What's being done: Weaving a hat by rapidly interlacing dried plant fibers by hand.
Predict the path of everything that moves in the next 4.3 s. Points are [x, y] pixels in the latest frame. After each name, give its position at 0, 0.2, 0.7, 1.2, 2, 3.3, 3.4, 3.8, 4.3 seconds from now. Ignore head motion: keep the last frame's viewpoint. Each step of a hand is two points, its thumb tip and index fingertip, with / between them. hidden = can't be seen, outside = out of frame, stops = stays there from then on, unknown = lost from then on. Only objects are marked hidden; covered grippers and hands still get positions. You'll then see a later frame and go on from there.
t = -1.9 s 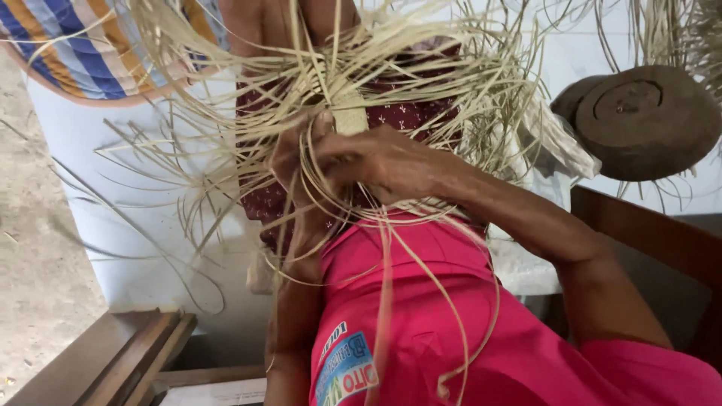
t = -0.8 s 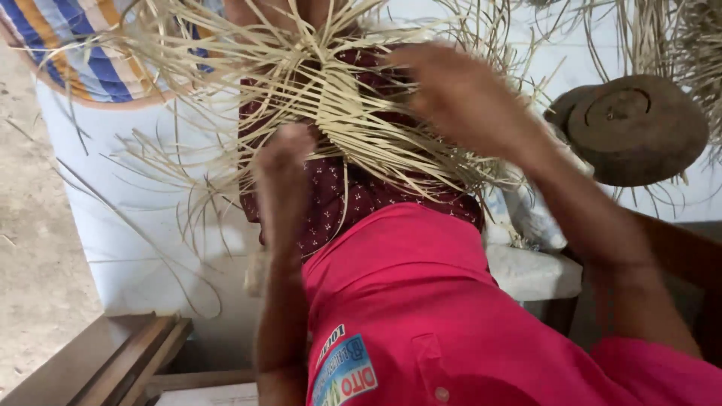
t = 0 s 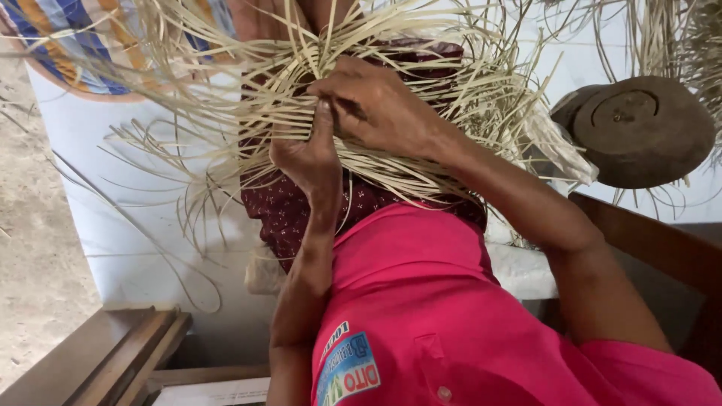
left hand: [324, 105]/[324, 113] [328, 107]/[313, 100] [320, 90]/[326, 106] [299, 83]/[307, 104] [317, 113]/[315, 118] [339, 133]/[339, 150] [331, 131]/[333, 146] [332, 134]/[339, 142] [313, 124]/[318, 117]
right hand: [334, 107]/[314, 93] [340, 101]/[331, 94] [181, 307]/[171, 307] [330, 154]/[339, 136] [343, 154]/[372, 118] [343, 124]/[339, 118] [342, 121]/[338, 117] [339, 125]/[342, 135] [364, 125]/[350, 128]

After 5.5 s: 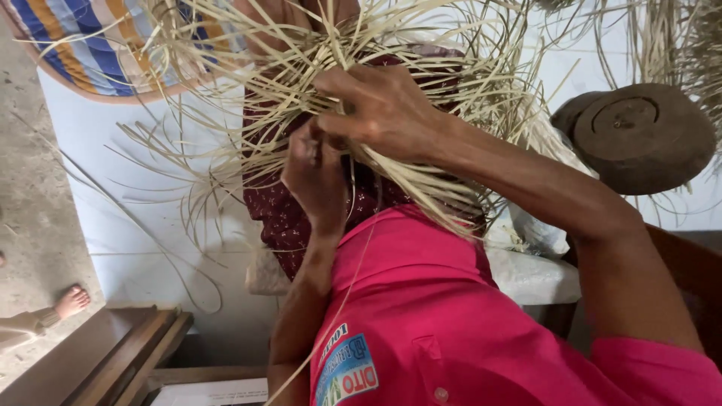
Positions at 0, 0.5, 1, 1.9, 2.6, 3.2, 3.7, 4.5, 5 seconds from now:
left hand: [328, 133]/[320, 122] [331, 128]/[333, 120] [325, 126]/[328, 125] [328, 120]/[322, 115] [336, 120]/[326, 114] [325, 114]/[334, 124] [333, 119]/[323, 121] [331, 120]/[323, 112] [336, 126]/[326, 112]
right hand: [333, 104]/[330, 116] [343, 136]/[327, 94] [328, 121]/[319, 87] [322, 113]/[321, 103] [318, 109]/[326, 106] [349, 119]/[344, 126] [326, 106]/[319, 103] [319, 102]/[326, 102] [352, 137]/[341, 133]

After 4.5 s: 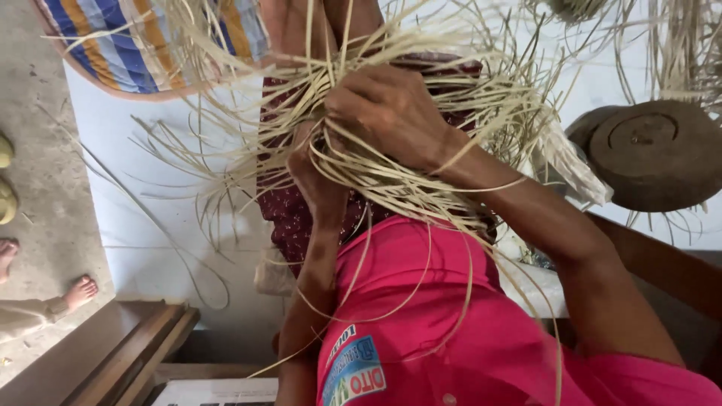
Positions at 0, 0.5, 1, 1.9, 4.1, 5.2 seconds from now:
partly woven straw hat with loose fibers: [347, 108] [352, 108] [370, 125] [351, 126] [382, 108] [364, 106]
left hand: [343, 125]/[335, 117] [348, 131]/[338, 116] [364, 105]/[354, 87] [38, 105]/[69, 115] [375, 121]/[372, 122] [400, 265]/[416, 232]
right hand: [332, 107]/[339, 107] [363, 143]/[352, 139] [384, 210]/[389, 207] [384, 196]/[384, 198] [212, 302]/[192, 293] [360, 130]/[384, 116]

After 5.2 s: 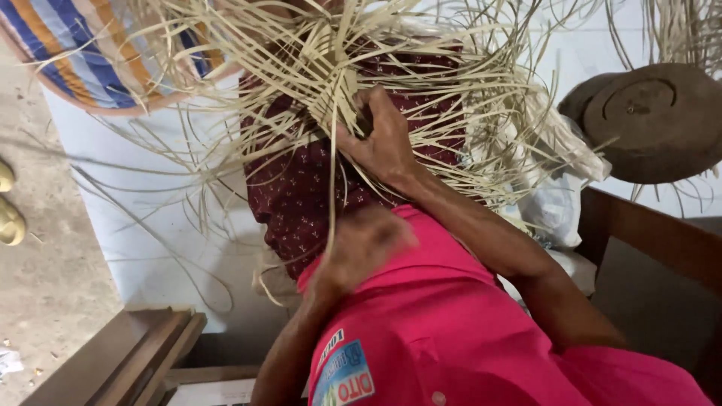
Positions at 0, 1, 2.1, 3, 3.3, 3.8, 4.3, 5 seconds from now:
partly woven straw hat with loose fibers: [336, 96] [334, 98] [317, 90] stops
left hand: [376, 258]/[392, 222] [308, 113]/[310, 122] [308, 114]/[318, 119] [308, 115]/[298, 110] [312, 118]/[309, 118] [312, 112]/[304, 106] stops
right hand: [335, 121]/[358, 104] [339, 122]/[358, 111] [321, 99]/[305, 94] [332, 124]/[323, 134] [326, 109]/[314, 107] [330, 117]/[319, 115] [319, 123]/[307, 92] [321, 120]/[312, 92]

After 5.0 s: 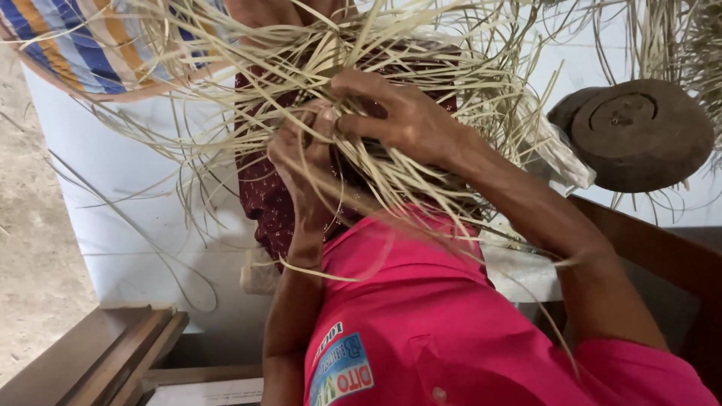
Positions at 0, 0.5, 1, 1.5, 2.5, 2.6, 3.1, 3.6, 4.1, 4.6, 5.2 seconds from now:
partly woven straw hat with loose fibers: [338, 96] [339, 94] [338, 96] [339, 96] [345, 98] [345, 97] [340, 94] [342, 95] [343, 99] [348, 101] [354, 105]
left hand: [326, 116]/[326, 109] [326, 116]/[322, 118] [321, 112]/[328, 116] [344, 126]/[334, 116] [334, 109]/[327, 105] [338, 111]/[331, 108] [344, 123]/[335, 120] [335, 121]/[340, 125] [338, 119]/[337, 126] [333, 111]/[334, 116] [356, 118]/[357, 126]
right hand: [342, 121]/[331, 93] [323, 116]/[318, 90] [341, 127]/[327, 83] [327, 104]/[323, 107] [355, 130]/[339, 87] [351, 120]/[340, 98] [345, 106]/[330, 101] [354, 111]/[343, 110] [362, 125]/[355, 128] [348, 100]/[340, 96] [365, 133]/[371, 127]

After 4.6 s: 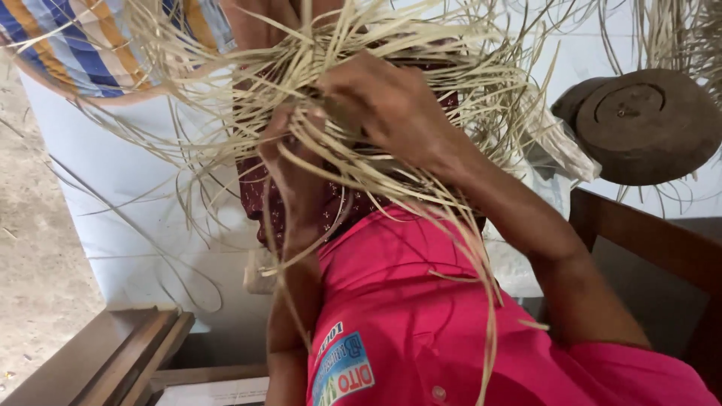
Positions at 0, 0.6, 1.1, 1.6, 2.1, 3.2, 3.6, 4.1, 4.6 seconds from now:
left hand: [319, 110]/[321, 116] [342, 117]/[344, 124] [328, 117]/[325, 114] [329, 117]/[327, 109] [326, 122]/[323, 112] [334, 123]/[329, 112] [331, 126]/[333, 115] [334, 132]/[331, 126] [339, 115]/[339, 108]
right hand: [332, 98]/[323, 95] [354, 130]/[361, 124] [437, 118]/[410, 117] [341, 119]/[328, 111] [342, 116]/[340, 107] [352, 138]/[355, 131] [356, 136]/[352, 124] [351, 126]/[347, 129] [372, 122]/[351, 136]

